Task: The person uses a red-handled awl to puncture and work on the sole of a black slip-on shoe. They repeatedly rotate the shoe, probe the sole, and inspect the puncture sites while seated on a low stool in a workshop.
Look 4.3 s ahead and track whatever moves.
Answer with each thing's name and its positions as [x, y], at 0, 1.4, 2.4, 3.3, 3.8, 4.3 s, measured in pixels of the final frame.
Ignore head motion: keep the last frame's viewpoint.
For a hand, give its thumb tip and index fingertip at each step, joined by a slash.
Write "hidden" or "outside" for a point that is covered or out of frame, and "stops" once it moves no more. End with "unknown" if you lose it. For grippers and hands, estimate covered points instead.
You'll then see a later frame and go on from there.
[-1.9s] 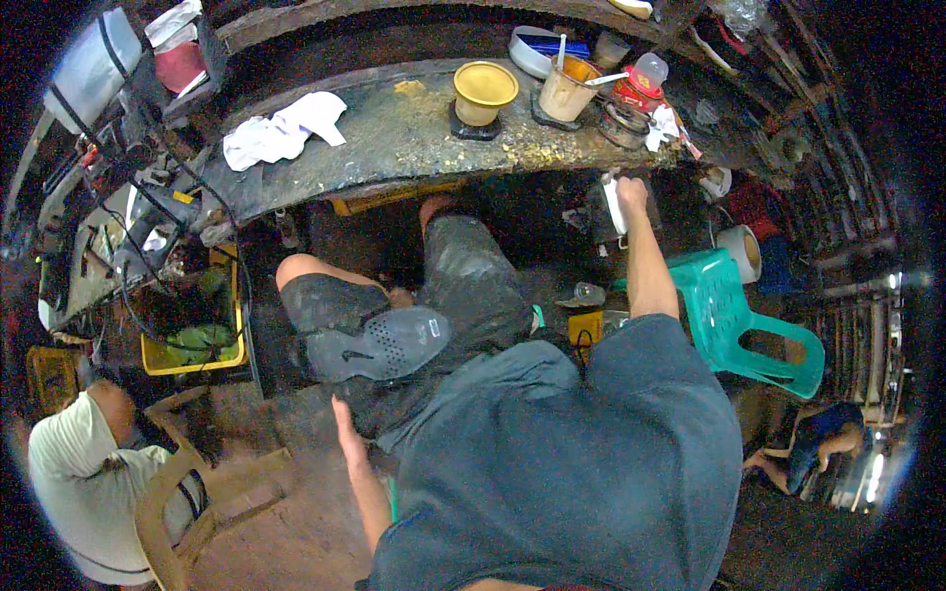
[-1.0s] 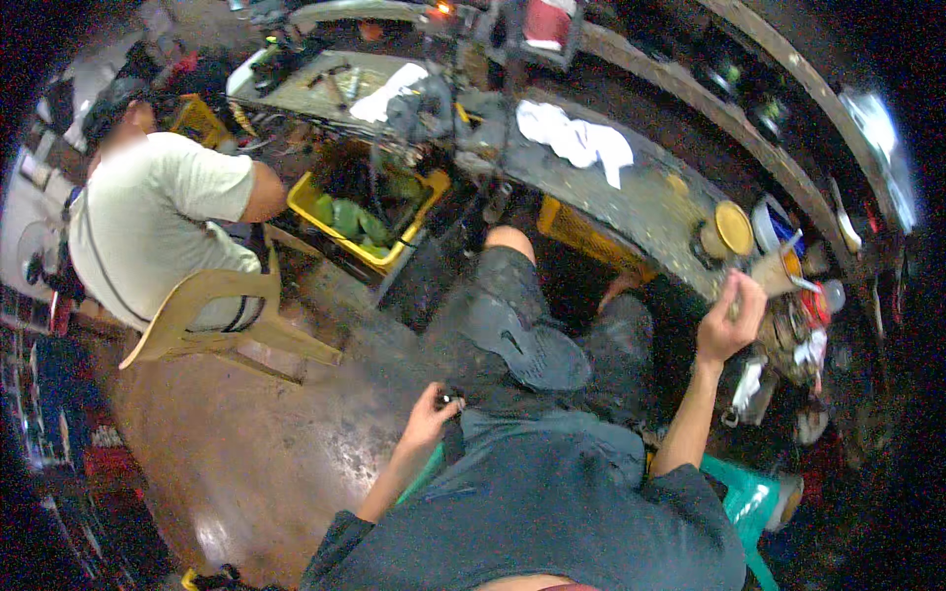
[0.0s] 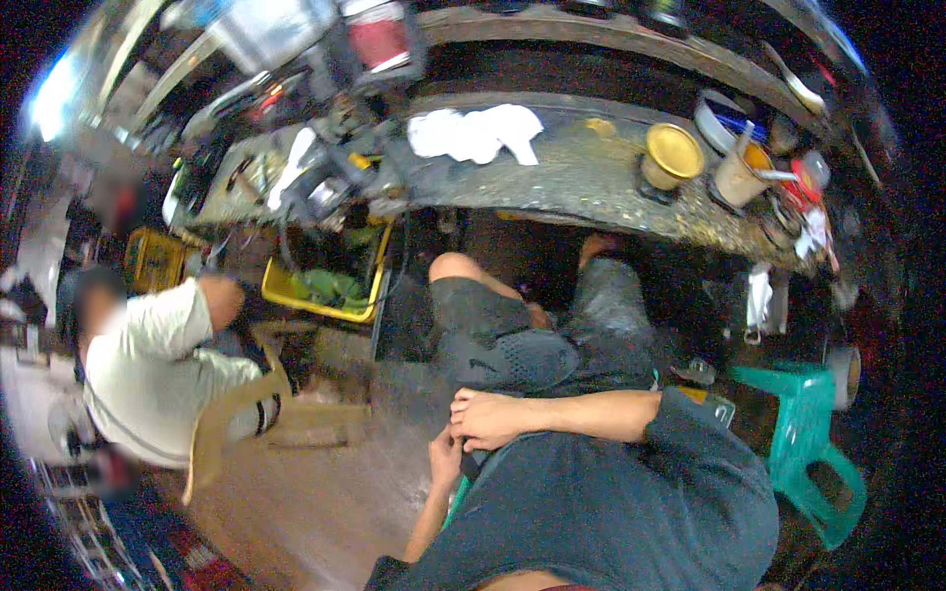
red-orange handled awl tool: hidden [325, 308] [375, 341] [403, 320] [405, 315] [420, 320]
left hand: [460, 430]/[459, 433] [452, 427]/[464, 414] [448, 381]/[442, 370] [374, 345]/[374, 334] [315, 274]/[328, 252] [270, 272]/[278, 250]
right hand: [469, 452]/[459, 440] [403, 384]/[394, 375] [350, 321]/[349, 328] [405, 353]/[397, 296] [417, 349]/[408, 284] [434, 357]/[426, 296]

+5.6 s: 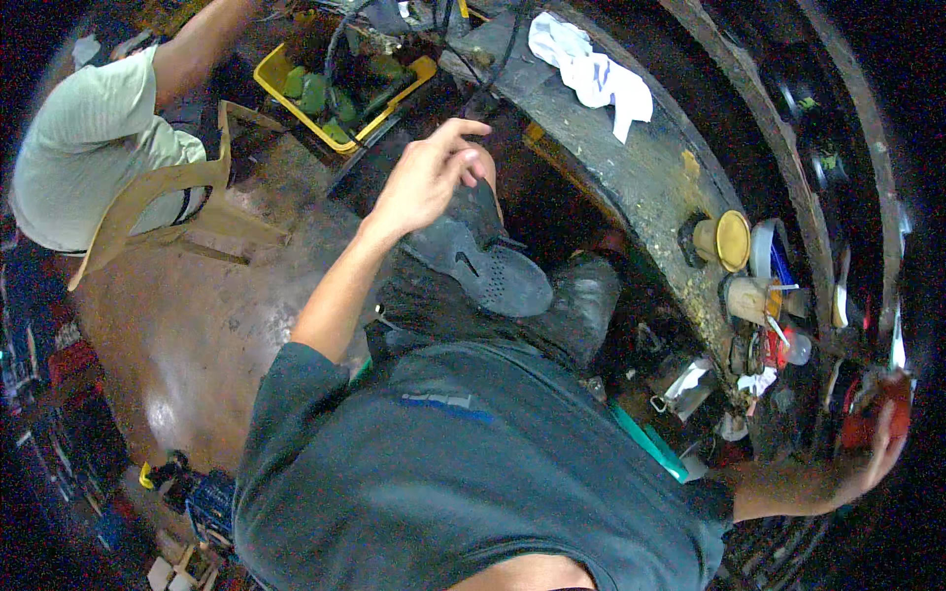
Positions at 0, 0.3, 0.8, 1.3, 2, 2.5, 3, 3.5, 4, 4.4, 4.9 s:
black slip-on shoe: [480, 266] [480, 266] [480, 266] [433, 216] [432, 197] stops
red-orange handled awl tool: [875, 411] [751, 314] [623, 291] [518, 275] [497, 248] [495, 244] [498, 243] [496, 240] stops
left hand: [472, 152]/[485, 130] [556, 179]/[556, 111] [397, 195]/[368, 189] [422, 195]/[436, 174] [439, 185]/[427, 155] [441, 185]/[428, 155] [441, 186]/[428, 157] [444, 184]/[433, 156] [444, 185]/[436, 156] [444, 187]/[433, 159] [452, 189]/[441, 159]

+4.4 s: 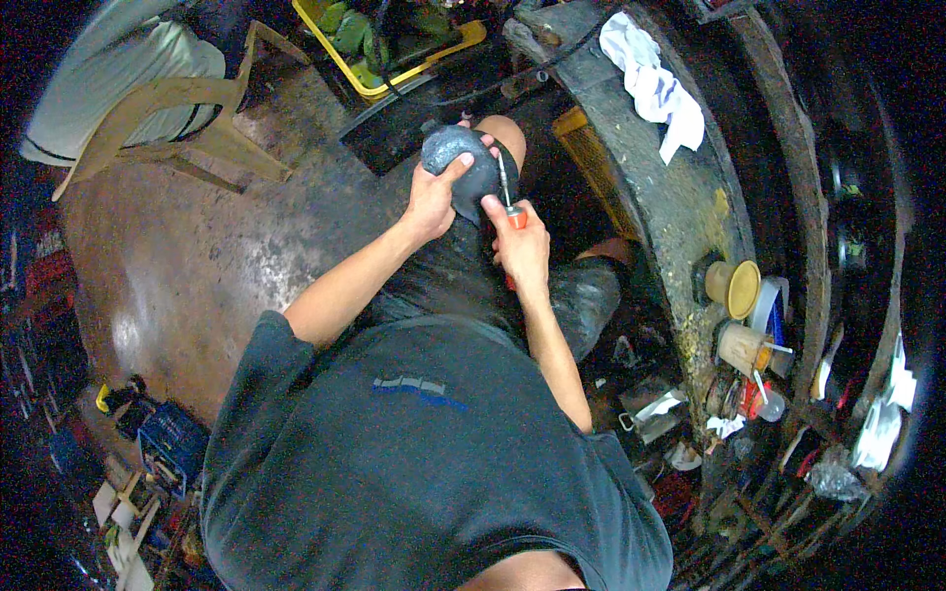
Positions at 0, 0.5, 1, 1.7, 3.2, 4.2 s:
black slip-on shoe: [463, 165] [467, 164] [466, 162] [470, 166] [463, 206] [463, 206]
red-orange handled awl tool: [516, 220] [515, 219] [511, 206] [534, 205] hidden hidden
left hand: [473, 157]/[468, 125] [482, 161]/[477, 128] [479, 161]/[486, 142] [448, 145]/[475, 140] [439, 188]/[459, 176] [466, 200]/[456, 185]
right hand: [487, 200]/[504, 223] [486, 203]/[508, 222] [478, 193]/[502, 212] [489, 207]/[523, 183] [491, 189]/[495, 167] [484, 212]/[493, 193]

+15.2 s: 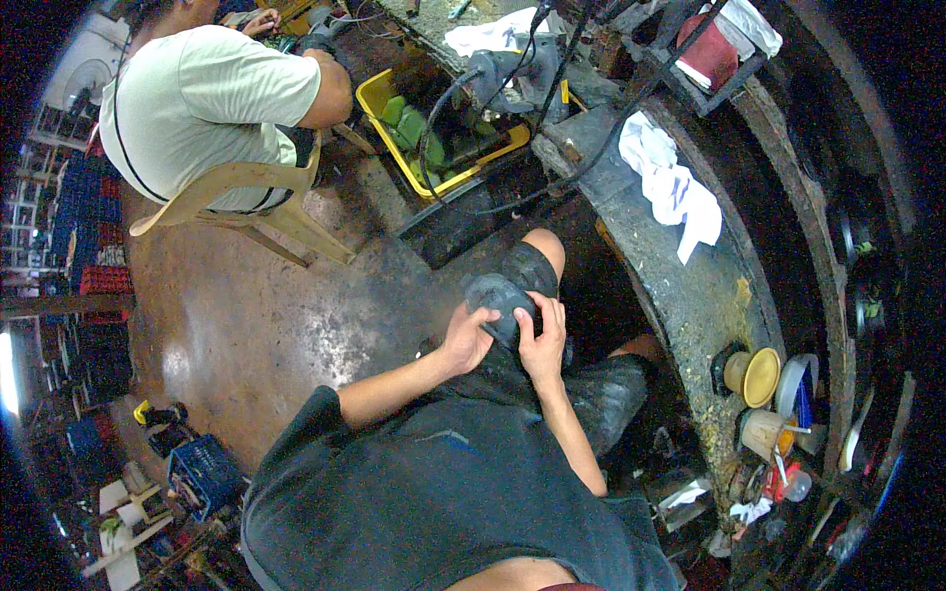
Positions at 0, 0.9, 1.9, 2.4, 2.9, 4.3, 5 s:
black slip-on shoe: [500, 306] [500, 307] [499, 306] [500, 302] [480, 319] hidden hidden
red-orange handled awl tool: hidden hidden [320, 59] [320, 59] [453, 236] [442, 276] [613, 161]
left hand: [495, 315]/[497, 292] [494, 315]/[496, 292] [497, 315]/[496, 291] [502, 307]/[501, 290] [483, 321]/[472, 289] [409, 265]/[422, 259] [461, 278]/[454, 261]
right hand: [520, 311]/[528, 294] [520, 310]/[529, 296] [519, 311]/[529, 294] [514, 301]/[530, 275] [420, 251]/[478, 201] [430, 344]/[424, 284] [522, 203]/[552, 152]

